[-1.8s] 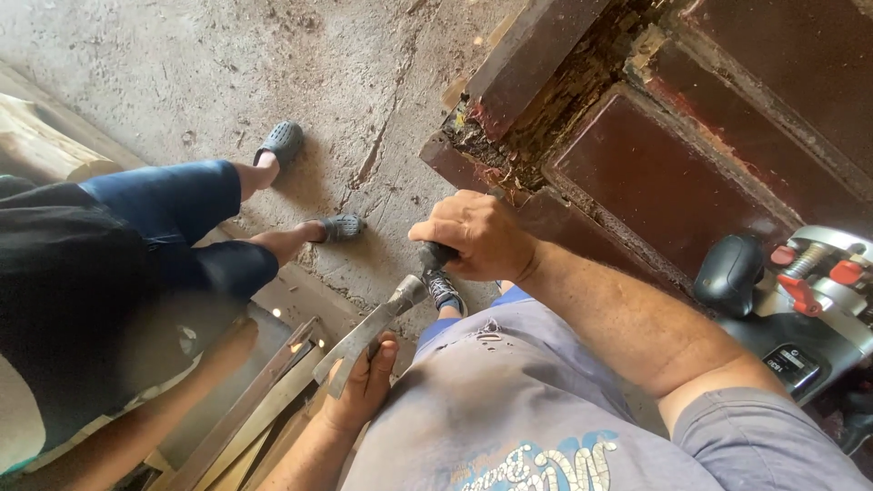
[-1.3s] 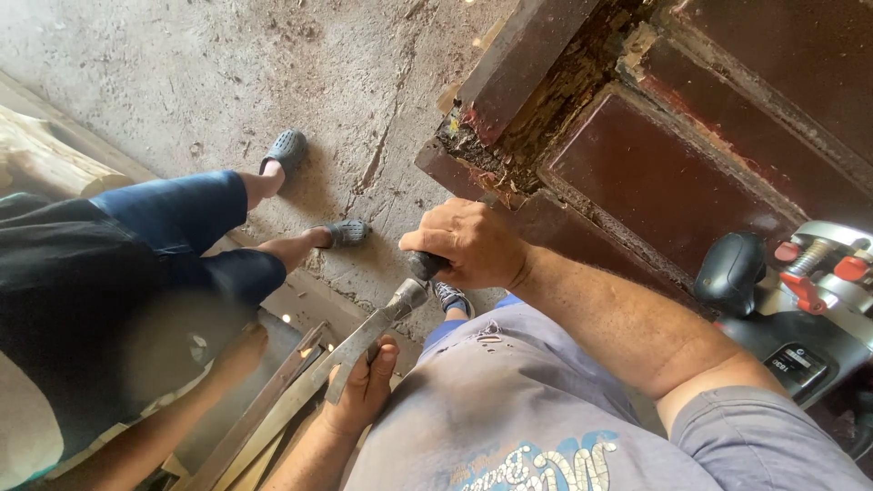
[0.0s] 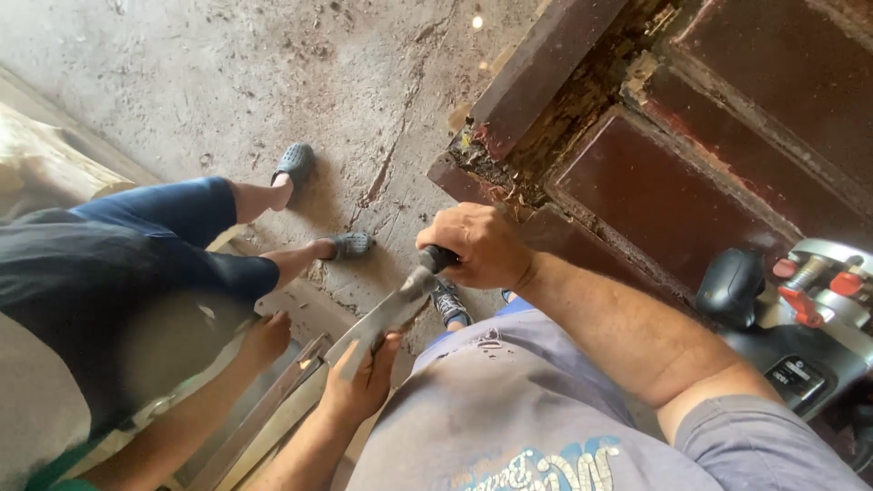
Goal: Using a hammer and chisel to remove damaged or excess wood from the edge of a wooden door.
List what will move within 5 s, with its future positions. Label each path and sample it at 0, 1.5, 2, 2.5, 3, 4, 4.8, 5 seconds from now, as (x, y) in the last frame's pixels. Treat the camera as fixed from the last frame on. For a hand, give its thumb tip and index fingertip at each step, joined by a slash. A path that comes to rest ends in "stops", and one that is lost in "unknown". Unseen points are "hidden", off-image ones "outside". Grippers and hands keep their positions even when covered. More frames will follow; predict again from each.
steel claw hammer: (375, 331) (374, 334) (377, 329) (348, 347) (368, 324) (365, 335) (361, 328) (361, 326)
left hand: (394, 340)/(394, 339) (396, 346)/(395, 369) (396, 342)/(398, 363) (380, 339)/(382, 359) (383, 332)/(384, 305) (386, 345)/(387, 369) (381, 337)/(382, 358) (382, 336)/(385, 354)
right hand: (422, 250)/(423, 245) (426, 249)/(421, 246) (426, 245)/(422, 239) (424, 238)/(422, 239) (417, 253)/(423, 253) (409, 262)/(410, 254) (408, 244)/(405, 243) (409, 243)/(404, 238)

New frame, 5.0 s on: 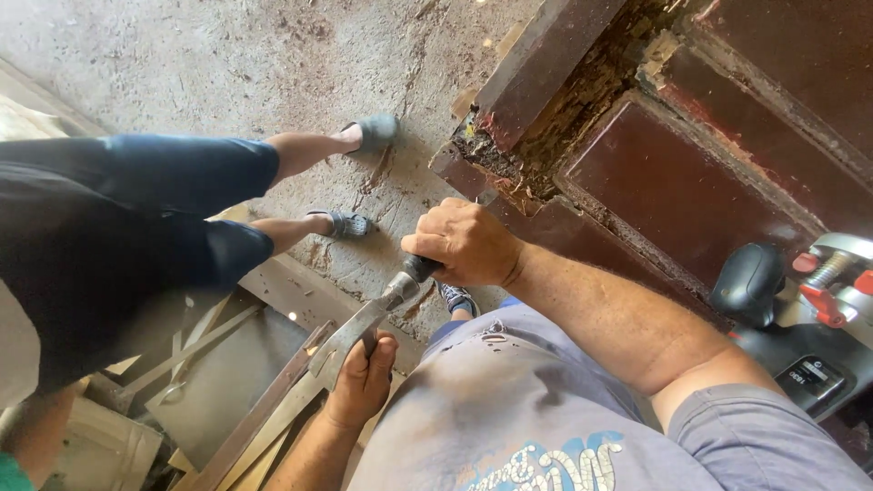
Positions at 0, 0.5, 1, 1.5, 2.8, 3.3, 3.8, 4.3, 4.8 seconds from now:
steel claw hammer: (366, 331) (362, 331) (360, 318) (343, 330) hidden hidden hidden (294, 211) (255, 137)
black-handled chisel: (436, 254) (435, 245) (430, 251) (428, 245) (415, 375) (410, 335) (403, 274) (380, 198) (385, 155)
left hand: (387, 341)/(391, 359) (382, 341)/(366, 342) (379, 328)/(378, 350) (350, 355)/(357, 359) unknown
right hand: (413, 251)/(408, 245) (409, 244)/(406, 238) (404, 244)/(402, 239) (418, 242)/(415, 236) (416, 386)/(418, 379) unknown

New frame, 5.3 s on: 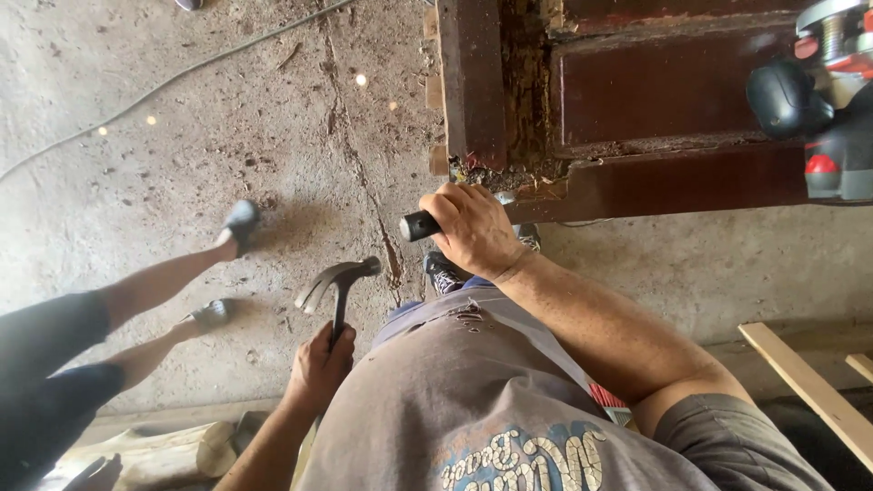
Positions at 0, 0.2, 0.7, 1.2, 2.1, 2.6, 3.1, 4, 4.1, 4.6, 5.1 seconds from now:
steel claw hammer: (340, 303) (324, 299) (346, 293) (349, 290) (352, 282) (354, 294) (361, 277) (366, 282) (360, 285) (352, 300) (349, 298)
left hand: (349, 335)/(351, 347) (341, 326)/(353, 344) (367, 310)/(376, 343) (364, 305)/(371, 342) (369, 305)/(377, 331) (372, 311)/(387, 338) (378, 297)/(392, 321) (386, 302)/(399, 322) (379, 306)/(393, 329) (374, 316)/(393, 333) (375, 307)/(395, 325)

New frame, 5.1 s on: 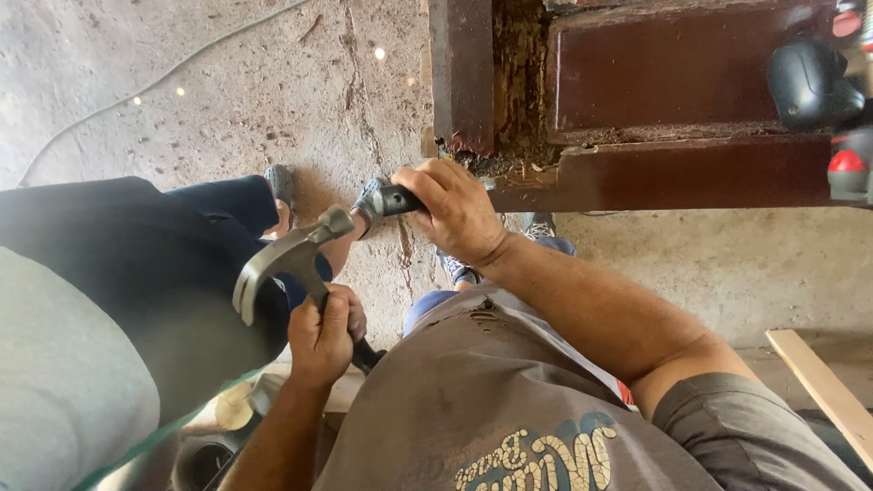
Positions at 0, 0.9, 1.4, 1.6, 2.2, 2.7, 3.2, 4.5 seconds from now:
steel claw hammer: (311, 280) (311, 278) (319, 282) (319, 281) (323, 262) (312, 270) (316, 260) (297, 288)
black-handled chisel: (416, 198) (420, 200) (417, 203) (418, 203) (421, 190) (419, 194) (425, 190) (413, 221)
left hand: (336, 291)/(358, 309) (331, 296)/(353, 317) (338, 305)/(361, 323) (338, 302)/(360, 321) (344, 287)/(360, 309) (332, 290)/(354, 311) (347, 275)/(356, 314) (316, 308)/(328, 328)
right hand: (403, 198)/(396, 181) (402, 196)/(398, 185) (404, 202)/(392, 188) (404, 200)/(392, 187) (402, 186)/(393, 170) (403, 195)/(394, 175) (406, 190)/(399, 166) (396, 214)/(385, 216)

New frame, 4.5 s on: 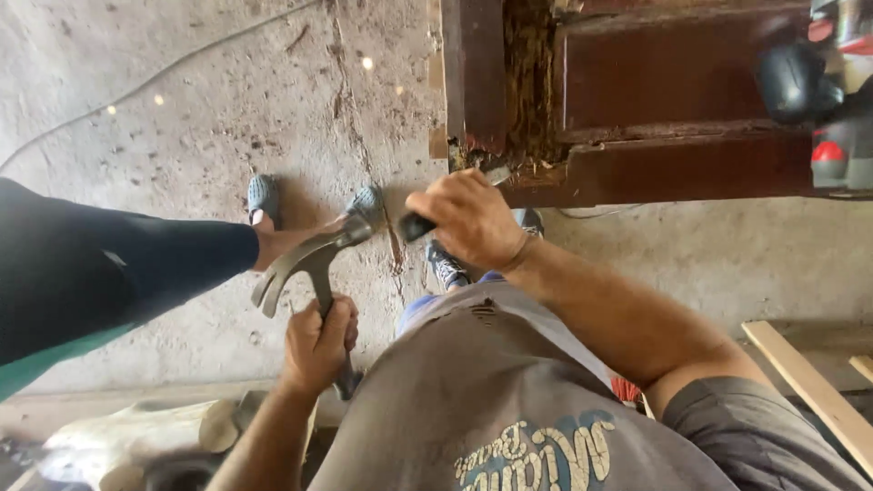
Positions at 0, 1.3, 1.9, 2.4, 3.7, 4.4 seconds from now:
steel claw hammer: (322, 284) (339, 304) (342, 300) (339, 297) (333, 298) (367, 334)
black-handled chisel: (439, 213) (450, 214) (449, 214) (451, 213) (437, 242) (483, 274)
left hand: (342, 303)/(353, 324) (355, 327)/(360, 356) (358, 321)/(364, 347) (357, 316)/(361, 342) (356, 310)/(363, 329) (381, 356)/(383, 362)
right hand: (421, 207)/(412, 208) (433, 208)/(431, 196) (429, 207)/(430, 196) (434, 204)/(434, 193) (409, 241)/(406, 244) (452, 285)/(454, 276)

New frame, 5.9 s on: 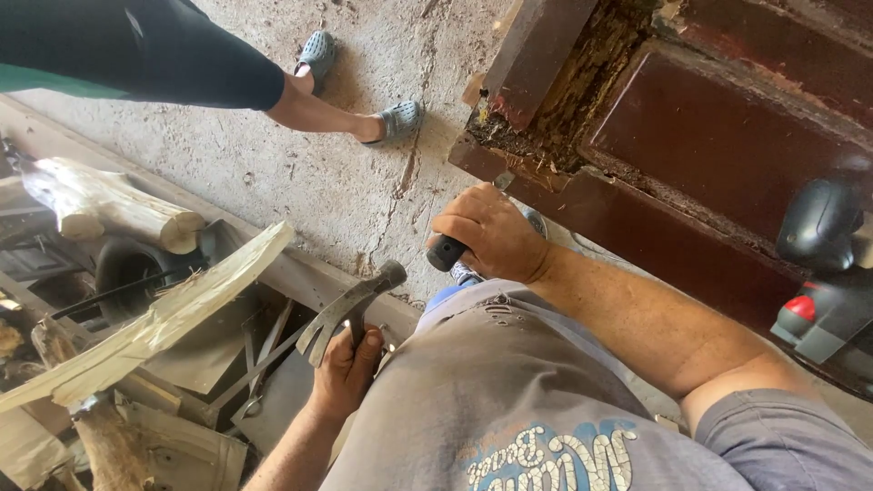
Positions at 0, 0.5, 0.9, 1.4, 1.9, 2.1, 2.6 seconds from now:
steel claw hammer: (353, 316) (356, 321) (373, 302) (375, 311) (368, 324) (384, 303) (375, 307)
left hand: (374, 336)/(376, 355) (376, 339)/(379, 358) (394, 313)/(393, 325) (397, 323)/(390, 333) (387, 328)/(388, 330) (398, 317)/(394, 324) (388, 322)/(384, 307)

